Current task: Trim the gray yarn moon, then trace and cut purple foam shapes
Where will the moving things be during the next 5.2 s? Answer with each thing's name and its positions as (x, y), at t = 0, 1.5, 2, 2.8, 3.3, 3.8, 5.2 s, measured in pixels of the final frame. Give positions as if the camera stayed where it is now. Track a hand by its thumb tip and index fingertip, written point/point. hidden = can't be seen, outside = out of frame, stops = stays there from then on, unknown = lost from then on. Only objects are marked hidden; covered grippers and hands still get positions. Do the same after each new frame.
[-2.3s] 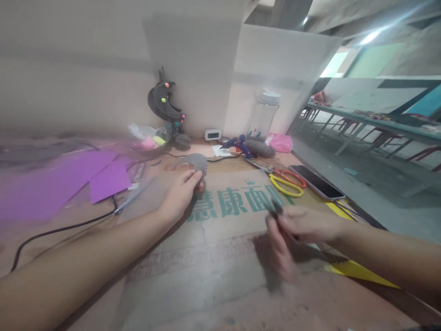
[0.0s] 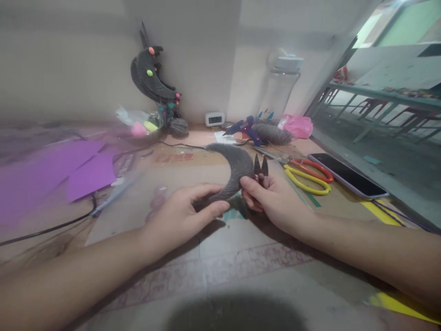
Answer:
gray yarn crescent moon: (240, 168) (229, 173) (223, 182) (221, 172) (228, 177) (220, 172) (227, 183)
small black thread snips: (262, 173) (270, 165) (267, 173) (267, 166) (249, 194) (253, 188) (253, 188)
left hand: (224, 201)/(228, 198) (219, 184)/(214, 199) (225, 197)/(218, 204) (223, 190)/(214, 203) (227, 204)/(218, 210) (223, 191)/(211, 201) (222, 192)/(217, 215)
right hand: (237, 178)/(251, 202) (247, 163)/(250, 177) (242, 173)/(242, 183) (247, 164)/(247, 182) (227, 197)/(238, 204) (233, 187)/(236, 197) (233, 190)/(246, 206)

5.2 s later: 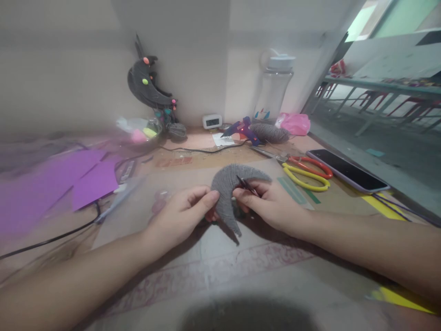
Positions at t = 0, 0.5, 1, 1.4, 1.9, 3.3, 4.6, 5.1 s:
gray yarn crescent moon: (225, 185) (223, 187) (225, 212) (231, 188) (229, 188) (230, 187) (225, 187) (229, 182)
small black thread snips: (250, 188) (251, 190) (243, 202) (254, 182) (252, 183) (253, 180) (240, 196) (241, 199)
left hand: (220, 193)/(216, 217) (223, 194)/(219, 208) (225, 208)/(218, 224) (228, 209)/(224, 221) (224, 199)/(211, 223) (228, 214)/(217, 219) (224, 207)/(215, 218) (223, 208)/(215, 219)
right hand: (231, 191)/(244, 206) (232, 194)/(242, 205) (226, 212)/(225, 205) (231, 186)/(234, 190) (229, 185)/(244, 201) (228, 181)/(245, 198) (242, 198)/(234, 190) (242, 198)/(237, 194)

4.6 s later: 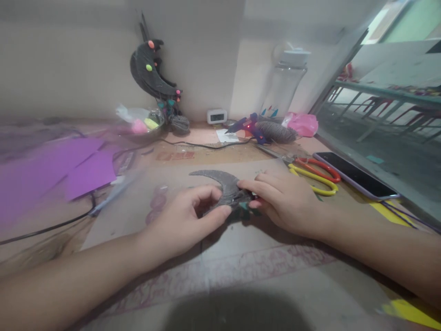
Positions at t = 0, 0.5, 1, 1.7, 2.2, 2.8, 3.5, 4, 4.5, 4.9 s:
gray yarn crescent moon: (230, 186) (234, 181) (235, 180) (236, 181) (228, 176) (234, 171) (233, 173) stops
small black thread snips: (247, 196) (247, 200) (247, 199) (254, 221) (267, 255) (249, 194) stops
left hand: (229, 207)/(218, 217) (227, 207)/(218, 219) (228, 206)/(219, 217) (229, 211)/(221, 219) (223, 198)/(212, 205) (224, 201)/(221, 212) (224, 203)/(216, 218) stops
right hand: (249, 199)/(240, 189) (248, 199)/(242, 194) (248, 200)/(242, 195) (247, 208)/(230, 207) (246, 241)/(250, 241) (248, 198)/(242, 191) (247, 196)/(243, 191) (247, 196)/(243, 193) (245, 199)/(243, 193) (245, 200)/(241, 192)

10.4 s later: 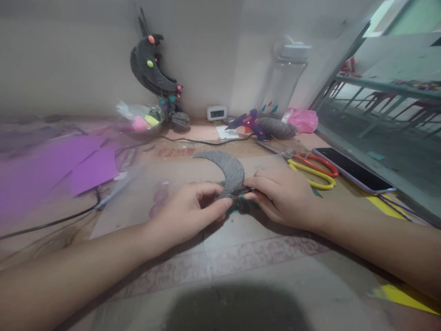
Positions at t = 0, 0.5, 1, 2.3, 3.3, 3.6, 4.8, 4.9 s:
small black thread snips: (246, 190) (245, 192) (247, 192) (247, 192) (247, 192) (246, 193) (250, 188) (254, 183)
right hand: (247, 193)/(243, 189) (246, 195)/(246, 192) (246, 196)/(243, 189) (249, 193)/(246, 191) (248, 194)/(246, 192) (248, 194)/(248, 194) (250, 192)/(246, 187) (253, 190)/(249, 181)

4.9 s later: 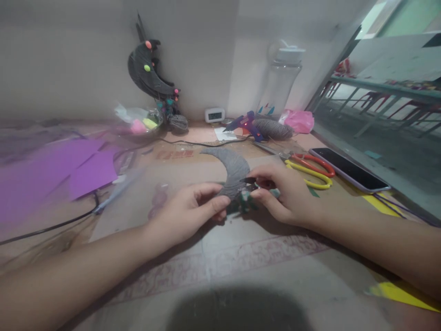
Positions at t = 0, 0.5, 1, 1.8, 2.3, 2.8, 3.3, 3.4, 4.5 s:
gray yarn crescent moon: (237, 169) (237, 169) (239, 182) (241, 175) (241, 174) (231, 167) stops
small black thread snips: (251, 184) (259, 172) (261, 177) (263, 174) (262, 173) (264, 162) (245, 190) stops
left hand: (229, 199)/(225, 214) (225, 188)/(230, 204) (225, 191)/(217, 223) (224, 197)/(228, 221) (229, 210)/(228, 224) (228, 199)/(225, 216) (227, 197)/(222, 214) (227, 197)/(222, 214) (227, 200)/(224, 218)
right hand: (250, 191)/(246, 182) (243, 175)/(254, 188) (238, 183)/(250, 194) (244, 174)/(249, 186) (243, 174)/(253, 188) (257, 169)/(250, 171) (247, 190)/(241, 187) (247, 190)/(241, 186) (247, 193)/(242, 191)

